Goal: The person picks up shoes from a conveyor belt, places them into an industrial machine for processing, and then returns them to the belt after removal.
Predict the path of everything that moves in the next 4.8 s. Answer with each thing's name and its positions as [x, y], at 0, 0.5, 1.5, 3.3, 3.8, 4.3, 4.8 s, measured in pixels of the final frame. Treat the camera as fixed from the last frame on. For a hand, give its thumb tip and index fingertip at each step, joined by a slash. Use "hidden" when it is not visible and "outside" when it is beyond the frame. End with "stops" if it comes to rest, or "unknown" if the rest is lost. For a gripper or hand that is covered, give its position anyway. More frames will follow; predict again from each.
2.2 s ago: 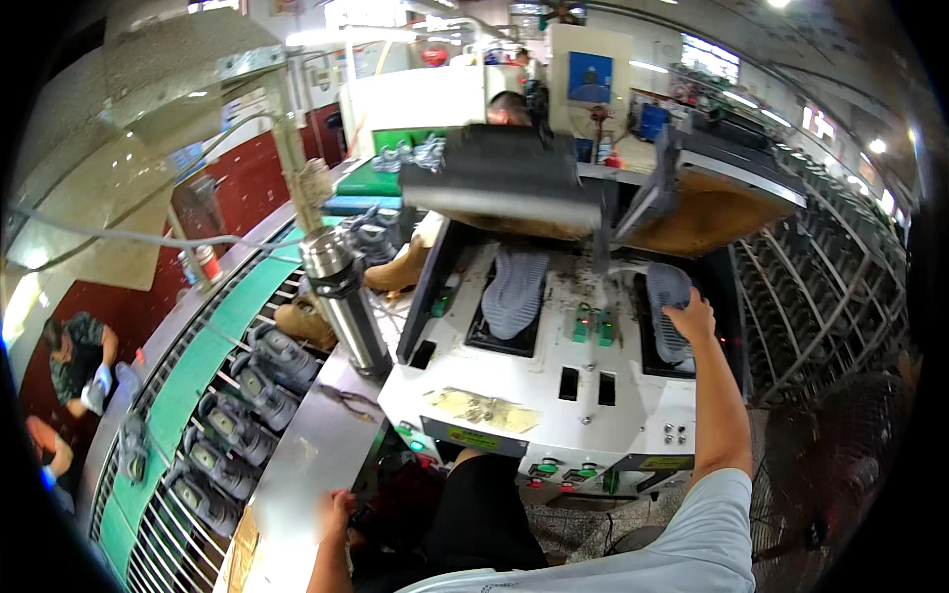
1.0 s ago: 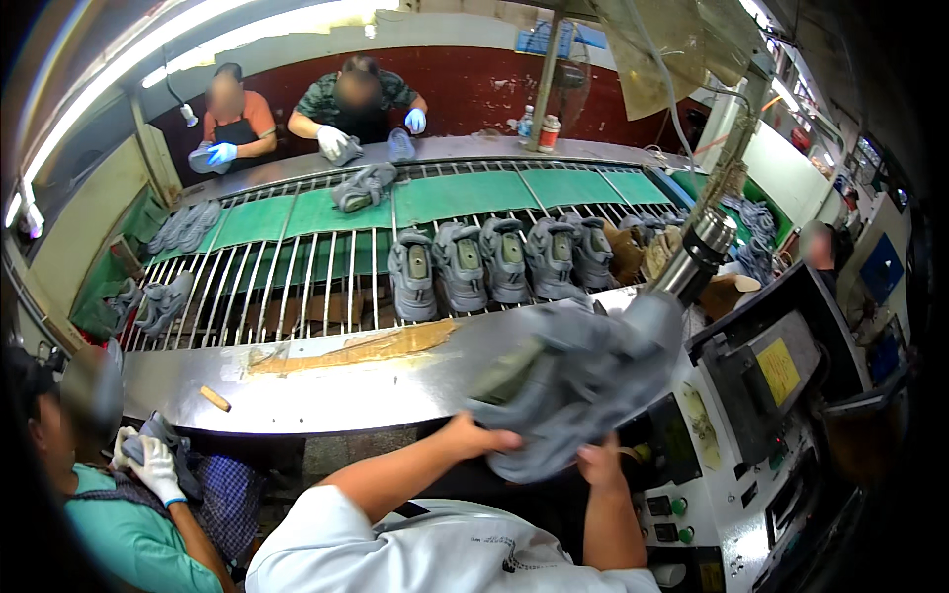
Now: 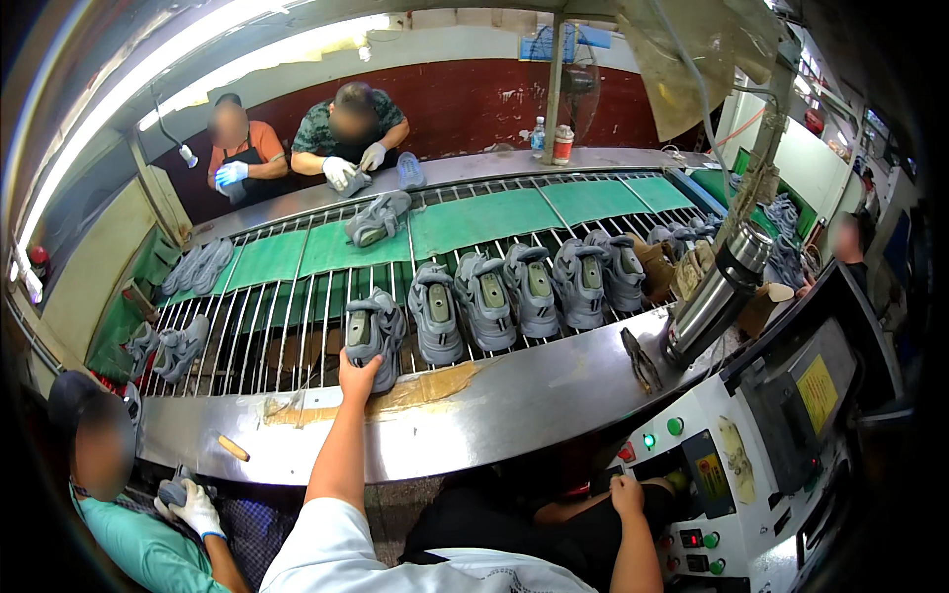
gray sneaker with green last: [375, 335] [384, 314] [403, 325] stops
left hand: [378, 359]/[354, 345] [398, 350]/[366, 348] [399, 377]/[376, 367] [393, 383]/[381, 379] stops

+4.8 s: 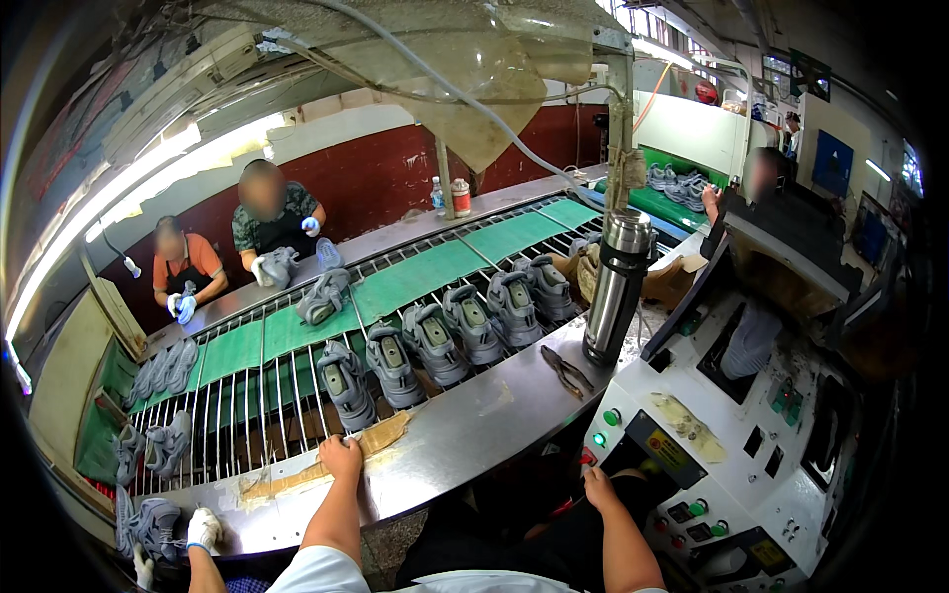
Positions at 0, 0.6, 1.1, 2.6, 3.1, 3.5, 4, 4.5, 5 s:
gray sneaker with green last: [750, 341] [750, 341] [750, 341] [564, 402] [324, 475] [312, 400] [322, 390] [333, 389] [333, 389]
right hand: [585, 470]/[584, 474] [575, 477]/[581, 480] [662, 409]/[672, 412] [609, 415]/[589, 385] [464, 454]/[466, 464] [518, 445]/[522, 458] [484, 414]/[494, 420] [513, 427]/[521, 436] [496, 426]/[502, 437]

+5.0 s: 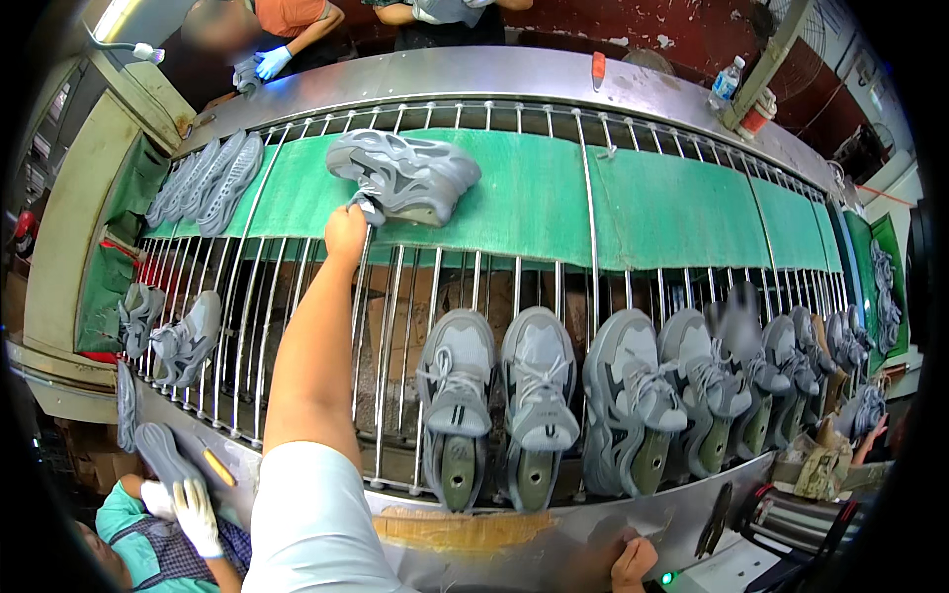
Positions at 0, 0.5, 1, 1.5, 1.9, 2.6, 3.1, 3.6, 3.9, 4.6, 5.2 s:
gray sneaker with green last: [403, 176] [292, 501] outside hidden hidden hidden hidden hidden hidden hidden hidden
left hand: [354, 206]/[355, 216] [259, 506]/[252, 487] outside unknown
right hand: [634, 540]/[628, 545] [629, 532]/[628, 538] outside outside unknown

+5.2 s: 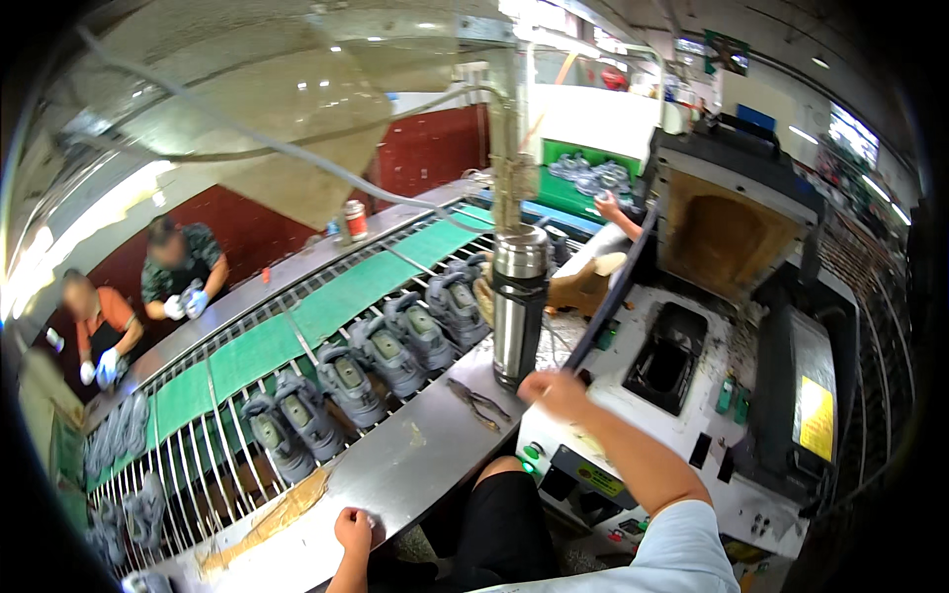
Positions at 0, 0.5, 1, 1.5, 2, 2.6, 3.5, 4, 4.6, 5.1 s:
gray sneaker with green last: hidden hidden [215, 415] [215, 415] [215, 415] [217, 396] outside [640, 444] [685, 351] [682, 351]
left hand: [360, 513]/[362, 516] [435, 511]/[441, 513] [375, 514]/[379, 515] [374, 519]/[377, 519] [265, 465]/[264, 463] [247, 413]/[229, 422] [374, 562]/[379, 538] [378, 501]/[395, 510] [386, 525]/[390, 533] [404, 509]/[409, 507]
right hand: [524, 392]/[526, 389] [462, 500]/[468, 503] [467, 499]/[479, 496] [472, 492]/[483, 491] [479, 493]/[488, 489] [457, 549]/[467, 546] [472, 573]/[390, 540] [669, 463]/[690, 416] [688, 331]/[721, 320] [694, 370]/[703, 368]

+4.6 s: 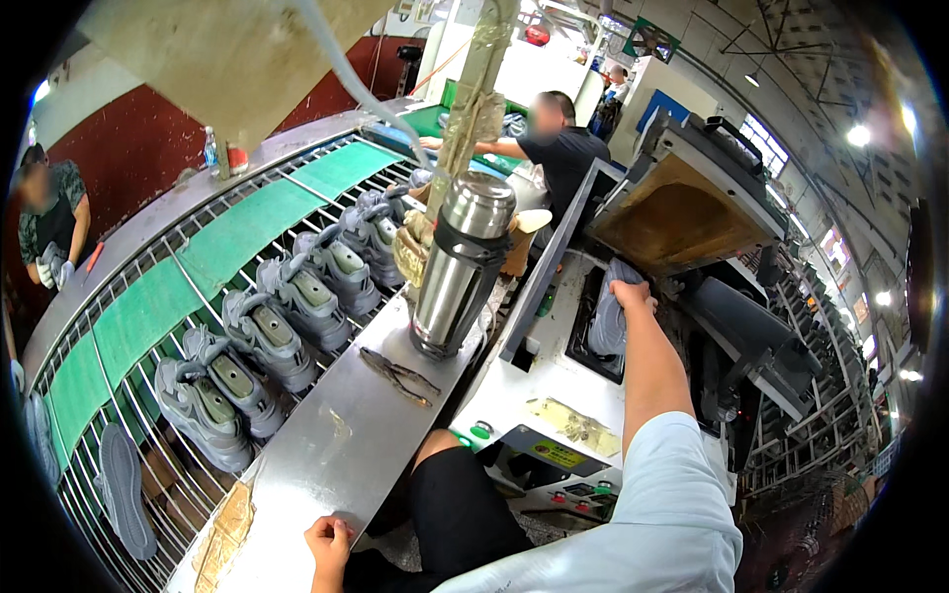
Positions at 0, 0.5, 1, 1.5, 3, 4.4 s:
gray sneaker with green last: hidden [729, 385] [722, 377] [720, 365] [161, 498] [179, 456]
gray sneaker with green last: [125, 491] [125, 491] [125, 491] [125, 491] [125, 491] [150, 581]
left hand: [338, 520]/[344, 528] [352, 498]/[356, 495] [464, 447]/[458, 432] [353, 538]/[361, 527] [188, 501]/[162, 500] unknown
right hand: [616, 292]/[645, 284] [632, 330]/[637, 329] [714, 376]/[733, 369] [718, 359]/[741, 351] [435, 527]/[429, 522] [437, 535]/[433, 514]

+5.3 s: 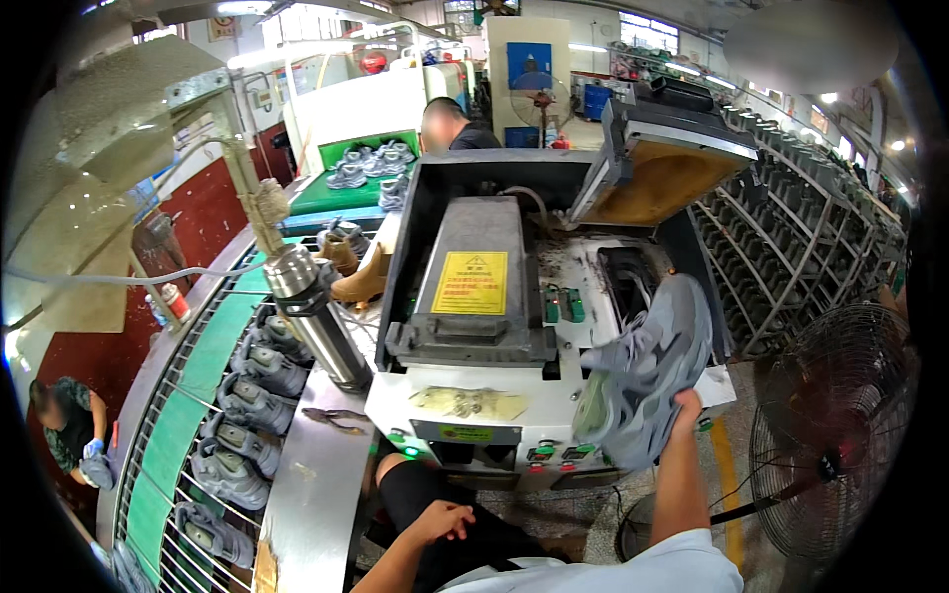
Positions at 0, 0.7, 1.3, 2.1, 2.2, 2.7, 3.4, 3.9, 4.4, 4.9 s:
gray sneaker with green last: [649, 374] [639, 280] [646, 293] [646, 293] hidden hidden hidden hidden hidden hidden
left hand: [469, 509]/[471, 520] [461, 495]/[467, 512] [574, 484]/[571, 485] [346, 532]/[350, 529] [312, 563]/[315, 559] outside stops
right hand: [677, 395]/[670, 362] [629, 266]/[644, 243] [726, 407]/[723, 408] [469, 507]/[474, 517] [441, 505]/[448, 514] [401, 505]/[411, 505] [405, 507]/[417, 510] [404, 509]/[414, 510] [403, 510]/[411, 509] [409, 505]/[415, 503]

